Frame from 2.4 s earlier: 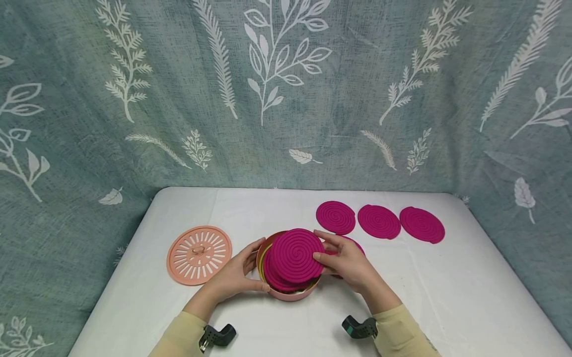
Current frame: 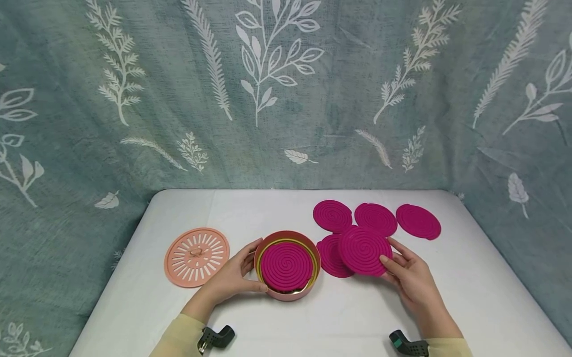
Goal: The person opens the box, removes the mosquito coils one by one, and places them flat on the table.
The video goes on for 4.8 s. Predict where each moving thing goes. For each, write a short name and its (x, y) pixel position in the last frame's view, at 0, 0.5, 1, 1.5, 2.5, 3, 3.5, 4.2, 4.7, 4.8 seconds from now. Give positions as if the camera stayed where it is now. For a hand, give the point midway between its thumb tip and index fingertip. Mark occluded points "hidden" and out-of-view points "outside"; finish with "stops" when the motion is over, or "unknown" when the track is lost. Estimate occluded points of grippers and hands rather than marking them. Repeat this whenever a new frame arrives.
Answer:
magenta spiral mosquito coil: (365, 250) (378, 250) (387, 252) (394, 257) (393, 259) stops
right hand: (387, 245) (399, 246) (409, 248) (415, 251) (418, 255) (428, 256) (433, 253) (409, 237) (376, 230) (370, 229)

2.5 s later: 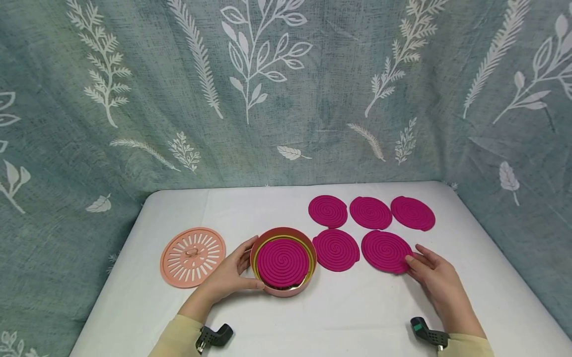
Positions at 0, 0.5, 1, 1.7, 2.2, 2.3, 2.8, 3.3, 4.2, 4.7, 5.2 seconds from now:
right hand: (413, 247) (422, 248) (427, 244) (403, 229) (370, 224) (364, 223) (337, 222) (314, 228) (286, 239) (284, 241) (287, 236)

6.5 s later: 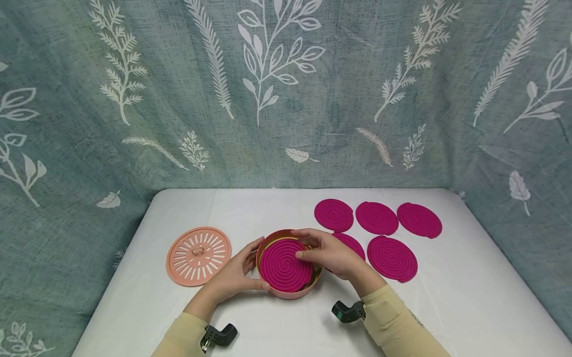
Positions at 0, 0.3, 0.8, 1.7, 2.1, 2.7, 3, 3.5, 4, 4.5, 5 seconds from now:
magenta spiral mosquito coil: (286, 266) (286, 266) (286, 264) (288, 265) (288, 266) (296, 254) (305, 248) (325, 243) (349, 243) (370, 245) (388, 246)
right hand: (300, 241) (300, 243) (300, 242) (305, 246) (306, 246) (317, 236) (327, 233) (348, 231) (374, 233) (393, 238) (412, 241)

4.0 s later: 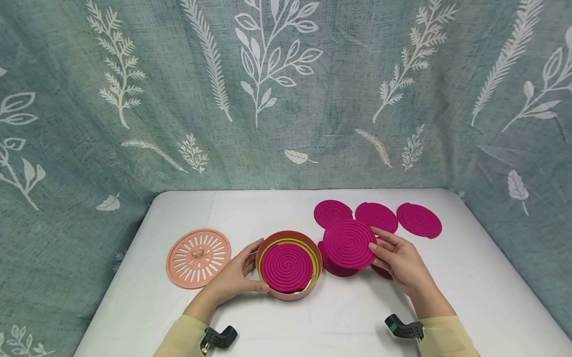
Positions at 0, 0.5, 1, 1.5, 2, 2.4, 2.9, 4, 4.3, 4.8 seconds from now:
magenta spiral mosquito coil: (349, 244) (370, 245) (388, 246) (404, 245) (424, 248) (436, 251) (448, 258) (447, 265) stops
right hand: (373, 234) (393, 239) (412, 241) (428, 243) (447, 247) (459, 249) (472, 257) (479, 267) (482, 268) (485, 268)

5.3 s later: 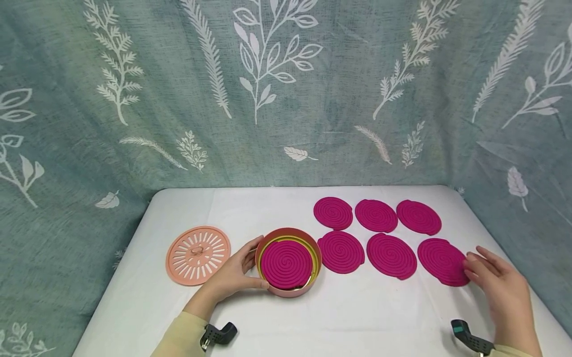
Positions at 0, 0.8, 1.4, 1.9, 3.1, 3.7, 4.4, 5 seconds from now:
right hand: (471, 248) (421, 222) (381, 220) (355, 218) (299, 234) (288, 240) (291, 233) (292, 232)

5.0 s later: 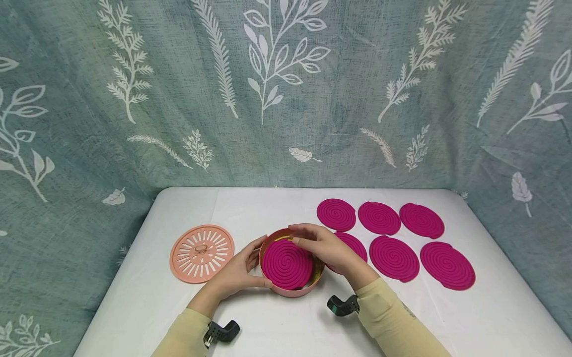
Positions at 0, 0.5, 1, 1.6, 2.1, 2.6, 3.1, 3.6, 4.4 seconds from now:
magenta spiral mosquito coil: (287, 265) (287, 266) (288, 264) (288, 262) (292, 255) (297, 250) (311, 247) (327, 249) (349, 270)
right hand: (296, 233) (298, 234) (299, 236) (301, 240) (307, 235) (315, 230) (330, 230) (346, 234) (371, 253)

